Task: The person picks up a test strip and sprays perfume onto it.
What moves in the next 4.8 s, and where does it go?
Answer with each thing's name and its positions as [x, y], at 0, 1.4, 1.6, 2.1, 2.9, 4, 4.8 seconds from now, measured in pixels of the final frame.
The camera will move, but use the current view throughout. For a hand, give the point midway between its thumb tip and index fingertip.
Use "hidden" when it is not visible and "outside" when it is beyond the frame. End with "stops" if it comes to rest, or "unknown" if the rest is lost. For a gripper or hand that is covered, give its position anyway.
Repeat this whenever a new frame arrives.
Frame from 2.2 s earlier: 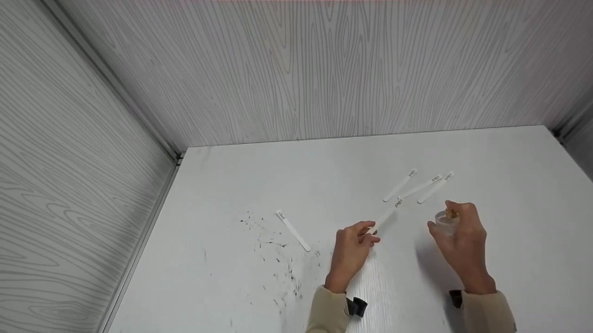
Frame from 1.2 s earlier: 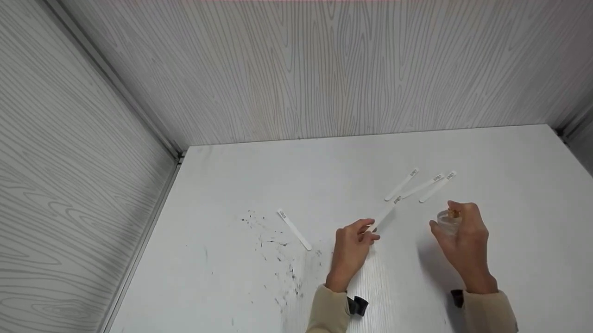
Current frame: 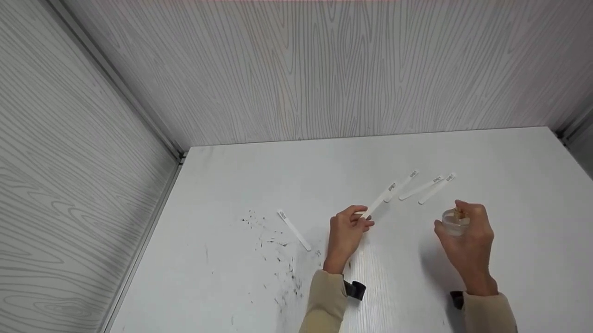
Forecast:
white paper test strip: [379, 201] [377, 185] [379, 183] [375, 181] [377, 179] stops
left hand: [362, 208] [360, 196] [362, 195] [361, 191] [365, 185] stops

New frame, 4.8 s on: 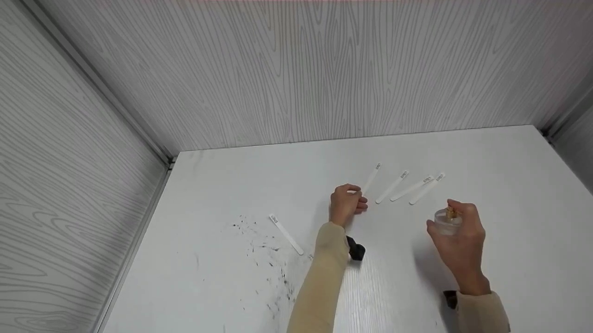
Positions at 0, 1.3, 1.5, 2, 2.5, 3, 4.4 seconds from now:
left hand: [356, 187] [340, 198] [336, 200] [327, 204] [315, 210] [304, 217] [279, 232]

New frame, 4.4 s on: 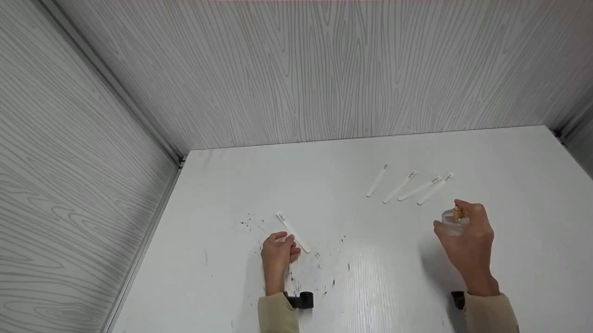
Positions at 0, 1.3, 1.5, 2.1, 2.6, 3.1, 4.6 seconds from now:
white paper test strip: [294, 232] [294, 231] [293, 230] [292, 231] [292, 231] [307, 224] [362, 221]
left hand: [287, 230] [288, 230] [289, 231] [281, 234] [286, 234] [297, 227] [353, 229]

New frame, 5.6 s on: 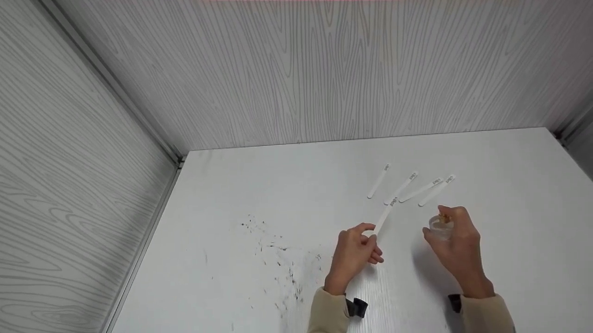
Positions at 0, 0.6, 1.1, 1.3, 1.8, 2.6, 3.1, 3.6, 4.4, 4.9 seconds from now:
white paper test strip: [384, 219] [389, 220] [389, 221] [389, 220] [388, 220] [386, 220] [386, 219] [384, 218] [383, 219] [368, 207]
left hand: [374, 228] [379, 229] [379, 229] [379, 229] [378, 228] [377, 228] [376, 228] [375, 227] [373, 228] [359, 216]

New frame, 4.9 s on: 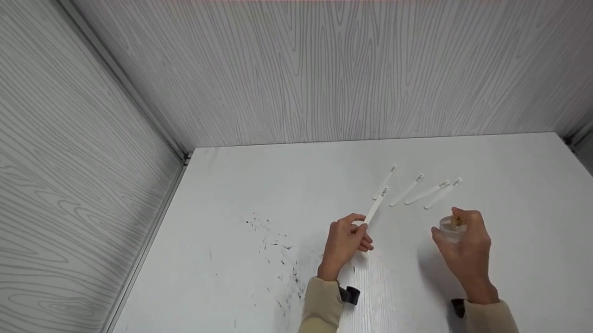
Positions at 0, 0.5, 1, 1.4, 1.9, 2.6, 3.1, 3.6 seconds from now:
white paper test strip: [374, 208] [371, 193] [369, 179] [368, 177] [366, 181] stops
left hand: [365, 217] [360, 203] [358, 187] [357, 185] [356, 182] [353, 186] [357, 190] [350, 197]

